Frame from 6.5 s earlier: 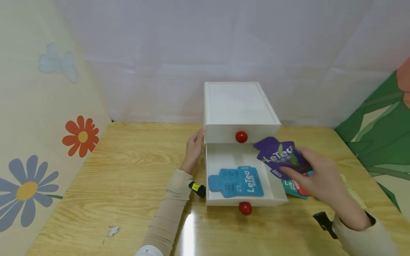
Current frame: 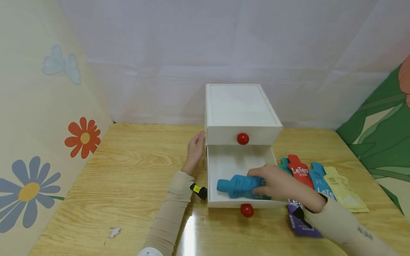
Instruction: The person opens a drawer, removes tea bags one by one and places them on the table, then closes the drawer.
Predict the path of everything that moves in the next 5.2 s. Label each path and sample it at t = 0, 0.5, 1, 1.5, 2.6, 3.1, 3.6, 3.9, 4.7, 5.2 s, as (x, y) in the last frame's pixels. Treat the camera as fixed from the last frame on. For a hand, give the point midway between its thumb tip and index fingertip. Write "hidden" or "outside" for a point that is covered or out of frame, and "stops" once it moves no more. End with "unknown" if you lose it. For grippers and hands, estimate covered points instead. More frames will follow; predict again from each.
blue LeTea pouch: (245, 187) (255, 173) (278, 165) (306, 166) (331, 193) (327, 205) (325, 207) stops
right hand: (258, 189) (269, 176) (289, 169) (315, 171) (341, 195) (345, 202) unknown

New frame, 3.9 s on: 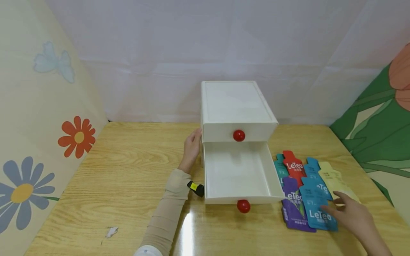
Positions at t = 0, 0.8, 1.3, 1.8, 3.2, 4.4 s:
white drawer with red knob: (242, 176) (242, 176) (242, 176) (242, 176) (241, 175) (240, 165)
right hand: (335, 200) (314, 190) (296, 192) (293, 194) (249, 206) (248, 184)

